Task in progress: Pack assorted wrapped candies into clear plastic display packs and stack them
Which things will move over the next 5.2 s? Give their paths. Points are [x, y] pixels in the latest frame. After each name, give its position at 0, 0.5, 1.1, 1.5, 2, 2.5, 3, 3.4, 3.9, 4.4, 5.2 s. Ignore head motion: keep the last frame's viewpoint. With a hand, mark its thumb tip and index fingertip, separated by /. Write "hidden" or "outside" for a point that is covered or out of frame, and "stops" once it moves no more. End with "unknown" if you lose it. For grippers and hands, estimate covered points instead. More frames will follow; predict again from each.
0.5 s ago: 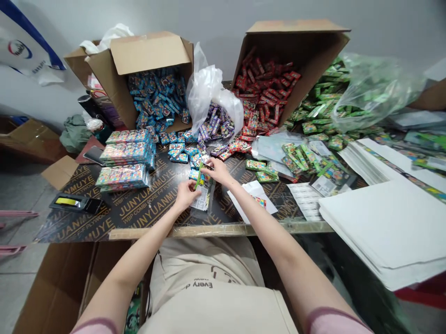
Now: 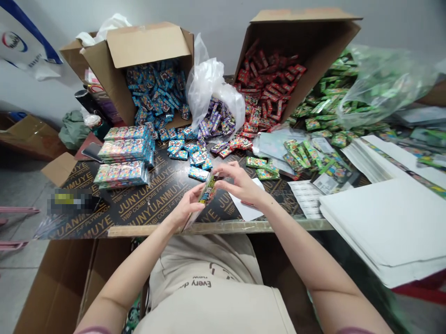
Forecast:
clear display pack with printed card: [202, 199] [201, 200] [202, 190] [207, 194] [212, 198] [208, 203] [208, 204] [209, 205] [190, 192] [173, 203] [172, 203]
bunch of blue wrapped candies: [199, 173] [199, 173] [199, 173] [199, 173] [199, 173] [199, 173] [199, 173] [199, 173] [199, 173] [192, 176] [209, 192]
left hand: [206, 205]/[213, 186] [201, 193]/[206, 192] [202, 192]/[201, 190] [208, 198]/[206, 194] [203, 211]/[205, 204] [201, 183]/[205, 183] [206, 188]/[205, 185] [206, 196]/[206, 199] [173, 181]/[174, 170] [172, 193]/[165, 179] [184, 211]/[188, 188]
right hand: [210, 183]/[209, 178] [210, 184]/[205, 176] [205, 201]/[204, 190] [222, 174]/[219, 169] [230, 164]/[222, 170] [215, 180]/[214, 177] [217, 187]/[215, 185] [221, 195]/[216, 191] [215, 192]/[222, 172] [198, 183]/[197, 172] [210, 203]/[214, 179]

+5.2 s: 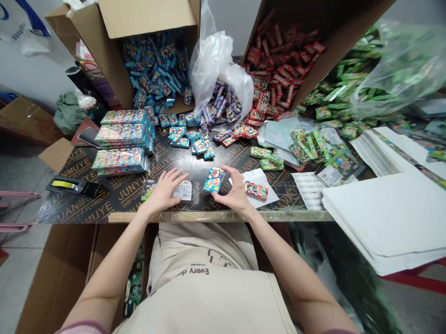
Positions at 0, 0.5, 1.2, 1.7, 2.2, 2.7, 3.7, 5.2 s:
clear display pack with printed card: [173, 191] [179, 187] [186, 186] [185, 186] [182, 194] [182, 194] [183, 188] [182, 183]
bunch of purple wrapped candies: [222, 135] [222, 135] [222, 134] [222, 155] [205, 187] [218, 209] [214, 193] hidden
bunch of red wrapped candies: hidden hidden hidden hidden [240, 152] [240, 152] [240, 152] [223, 174]
left hand: [185, 199]/[190, 176] [185, 199]/[190, 167] [195, 196]/[197, 169] [194, 196]/[197, 170] [206, 189]/[200, 174] [207, 195]/[202, 176] [193, 203]/[187, 166] [207, 186]/[204, 170]
right hand: [212, 191]/[217, 168] [209, 200]/[209, 175] [215, 144]/[223, 131] [217, 162]/[220, 147] [206, 206]/[210, 175] [217, 215]/[216, 186] [217, 199]/[228, 165] [221, 187]/[221, 165]

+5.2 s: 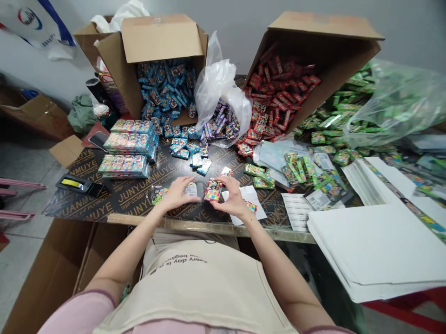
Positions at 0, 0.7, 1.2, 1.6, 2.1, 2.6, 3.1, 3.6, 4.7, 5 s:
clear display pack with printed card: [177, 193] [184, 192] [179, 193] [180, 193] [180, 192] [180, 196] [176, 195] [181, 192] [184, 192] [187, 195]
bunch of green wrapped candies: hidden hidden hidden [268, 176] [272, 178] [232, 175] [205, 196] [211, 191] [216, 186] [211, 198]
left hand: [198, 198]/[198, 183] [190, 201]/[190, 172] [188, 201]/[189, 181] [196, 192]/[197, 178] [187, 197]/[189, 187] [206, 189]/[206, 181] [202, 186]/[203, 190] [186, 202]/[189, 174] [188, 209]/[188, 175] [191, 208]/[191, 173]
right hand: [211, 201]/[212, 181] [209, 195]/[215, 174] [272, 177]/[269, 174] [277, 170]/[274, 162] [257, 178]/[263, 170] [239, 176]/[231, 173] [208, 207]/[209, 181] [211, 202]/[214, 181] [212, 200]/[218, 175] [209, 211]/[211, 183]

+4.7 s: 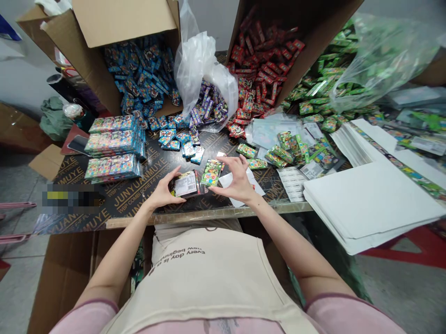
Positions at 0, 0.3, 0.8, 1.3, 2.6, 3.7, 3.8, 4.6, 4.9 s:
clear display pack with printed card: [180, 186] [184, 188] [204, 179] [209, 188] [216, 188] [214, 188] [213, 189] [204, 187] [180, 183]
bunch of green wrapped candies: [211, 173] [208, 186] [202, 156] hidden hidden hidden hidden hidden hidden
left hand: [186, 201]/[181, 167] [189, 200]/[184, 165] [196, 169]/[195, 165] [199, 166]/[200, 165] [211, 170]/[215, 170] [208, 170]/[209, 172] [208, 170]/[207, 172] [192, 171]/[192, 173] [189, 191]/[198, 179]
right hand: [209, 188]/[212, 162] [208, 200]/[205, 171] [215, 152]/[211, 151] [219, 159]/[220, 153] [229, 164]/[223, 168] [226, 157]/[229, 159] [220, 160]/[223, 161] [215, 163]/[214, 156] [223, 179]/[221, 178]

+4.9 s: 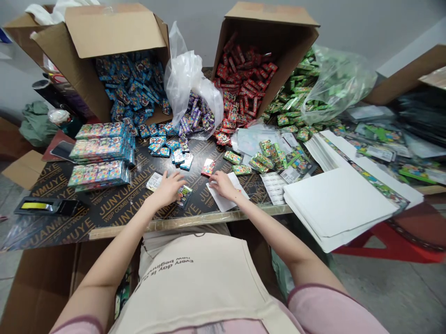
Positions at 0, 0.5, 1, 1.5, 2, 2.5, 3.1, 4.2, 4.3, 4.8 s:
clear display pack with printed card: [169, 189] [181, 172] [184, 194] [184, 195] [181, 195] [178, 198] [177, 197] [98, 173] [91, 173] [92, 171]
left hand: [178, 196]/[187, 185] [182, 176]/[183, 163] [182, 174]/[182, 174] [183, 178]/[183, 176] [182, 179]/[182, 184] [179, 183]/[175, 183] [179, 182]/[176, 183] [118, 180]/[116, 172] [114, 177]/[113, 174] [146, 183]/[146, 177]
right hand: [211, 184]/[210, 184] [212, 181]/[210, 182] [212, 182]/[212, 184] [191, 170]/[196, 162] [194, 164]/[193, 163] [175, 179]/[183, 178] [174, 179]/[182, 175] [199, 179]/[197, 179] [205, 179]/[203, 179] [248, 160]/[246, 152]

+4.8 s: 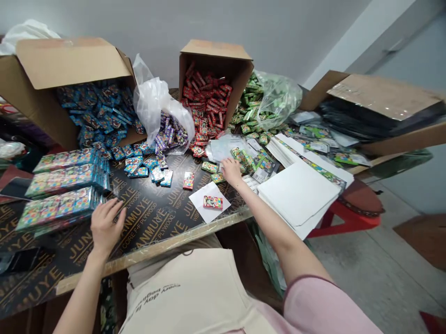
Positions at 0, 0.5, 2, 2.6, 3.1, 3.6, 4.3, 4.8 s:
clear display pack with printed card: hidden hidden [159, 212] [163, 221] [168, 207] [160, 202] [160, 200] [163, 211]
left hand: [124, 209]/[123, 203] [130, 214]/[132, 208] [157, 207]/[174, 198] [167, 210]/[176, 208] [164, 201]/[157, 214] [157, 202]/[153, 212] [161, 210]/[158, 205] [147, 192]/[157, 192]
right hand: [222, 168]/[219, 162] [220, 164]/[217, 153] [172, 189]/[182, 171] [171, 206]/[164, 191] [165, 194]/[165, 190] [170, 209]/[170, 199] [170, 217]/[167, 207] [172, 181]/[163, 189]

